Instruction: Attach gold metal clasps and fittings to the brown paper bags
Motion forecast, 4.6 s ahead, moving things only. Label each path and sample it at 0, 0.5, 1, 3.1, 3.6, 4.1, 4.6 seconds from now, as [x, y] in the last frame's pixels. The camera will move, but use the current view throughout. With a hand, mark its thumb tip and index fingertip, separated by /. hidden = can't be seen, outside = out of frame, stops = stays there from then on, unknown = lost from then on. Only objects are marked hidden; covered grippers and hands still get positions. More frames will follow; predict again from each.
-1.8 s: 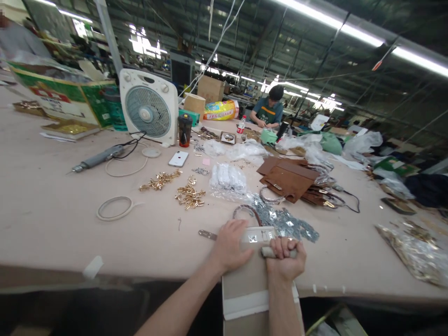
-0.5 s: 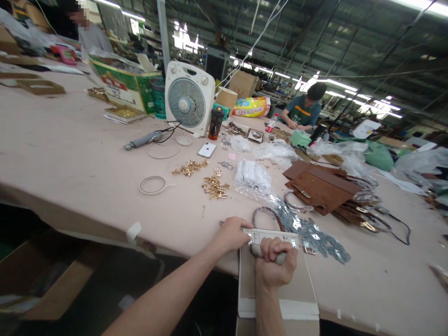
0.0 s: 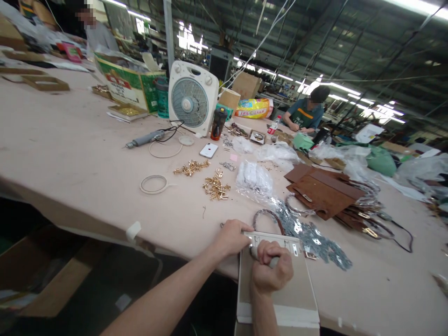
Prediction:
beige handbag panel with handle: [280, 287] [280, 281] [278, 284] [286, 276] stops
gray cylindrical pressing tool: [265, 256] [251, 239] [253, 243] outside [426, 309] [420, 305] [420, 305]
left hand: [248, 241]/[255, 229] [248, 241]/[258, 239] [253, 259]/[259, 236] [254, 248]/[255, 229] stops
right hand: [286, 254]/[271, 257] [269, 226]/[256, 236] [280, 215]/[270, 224] [397, 276]/[374, 273] [374, 263]/[368, 258] [350, 253]/[344, 251] [351, 252]/[347, 254]

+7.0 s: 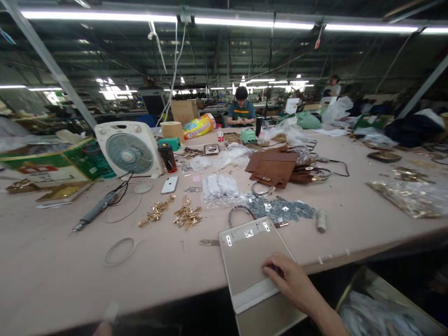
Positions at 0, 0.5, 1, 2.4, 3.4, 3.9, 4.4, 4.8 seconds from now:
small whitish piece of film: hidden hidden [239, 270] [303, 277] [300, 281] [296, 273] [295, 272] [269, 263]
right hand: [266, 269]/[265, 275] [267, 268]/[266, 272] [268, 267]/[264, 268] [317, 292]/[315, 299] [311, 290]/[305, 292] [302, 283]/[299, 282] [306, 288]/[303, 293] [299, 246]/[296, 247]

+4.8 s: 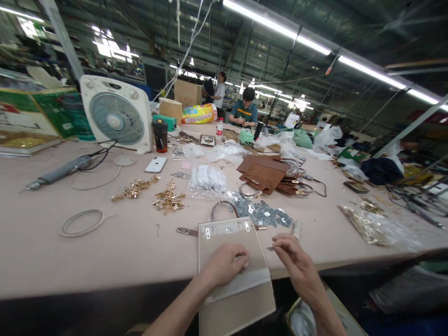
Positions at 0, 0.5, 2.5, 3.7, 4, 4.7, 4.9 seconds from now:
small whitish piece of film: [245, 262] [243, 264] hidden [233, 280] [234, 277] [221, 260] [223, 264]
left hand: [247, 259]/[249, 268] [244, 260]/[248, 265] [208, 249]/[207, 226] [234, 275]/[237, 289] [234, 271]/[231, 288] [222, 254]/[222, 263] [222, 257]/[224, 264]
right hand: [277, 251]/[274, 250] [247, 223]/[249, 228] [244, 247]/[245, 237] [239, 279]/[236, 278] [240, 275]/[238, 276] [239, 238]/[238, 239] [229, 227]/[229, 230]

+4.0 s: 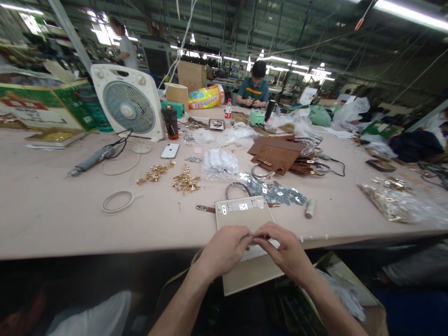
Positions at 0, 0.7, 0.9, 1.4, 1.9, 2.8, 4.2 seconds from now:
small whitish piece of film: [251, 242] [238, 230] [239, 233] [238, 233] [237, 230] [238, 225] [231, 233]
left hand: [251, 237]/[249, 250] [238, 225]/[239, 232] [239, 228]/[240, 234] [238, 227]/[239, 234] [237, 224]/[239, 232] [242, 232]/[237, 208] [232, 228]/[234, 233]
right hand: [256, 240]/[255, 241] [254, 210]/[253, 212] [244, 202]/[244, 206] [239, 202]/[241, 207] [239, 204]/[238, 194] [244, 230]/[238, 223] [241, 236]/[239, 242]

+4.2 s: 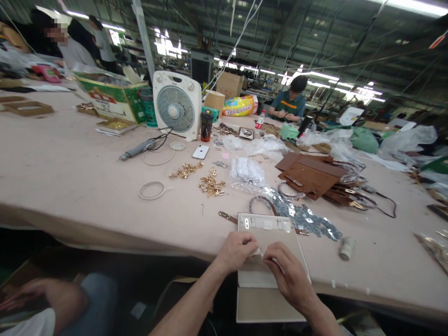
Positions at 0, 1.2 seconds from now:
left hand: [257, 246]/[259, 252] [260, 258]/[262, 262]
right hand: [269, 260]/[266, 265] [247, 222]/[246, 222]

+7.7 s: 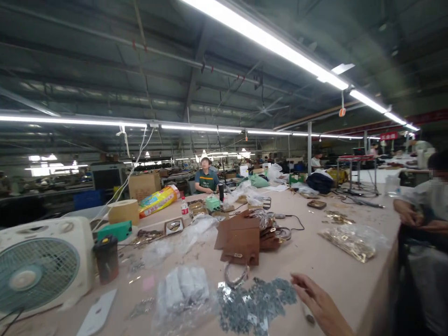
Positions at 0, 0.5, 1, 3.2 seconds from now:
brown handbag panel with handle: [240, 240] [240, 240] [252, 234] outside
right hand: [288, 279]/[282, 271] [251, 243]/[254, 244] [266, 252]/[268, 246] outside

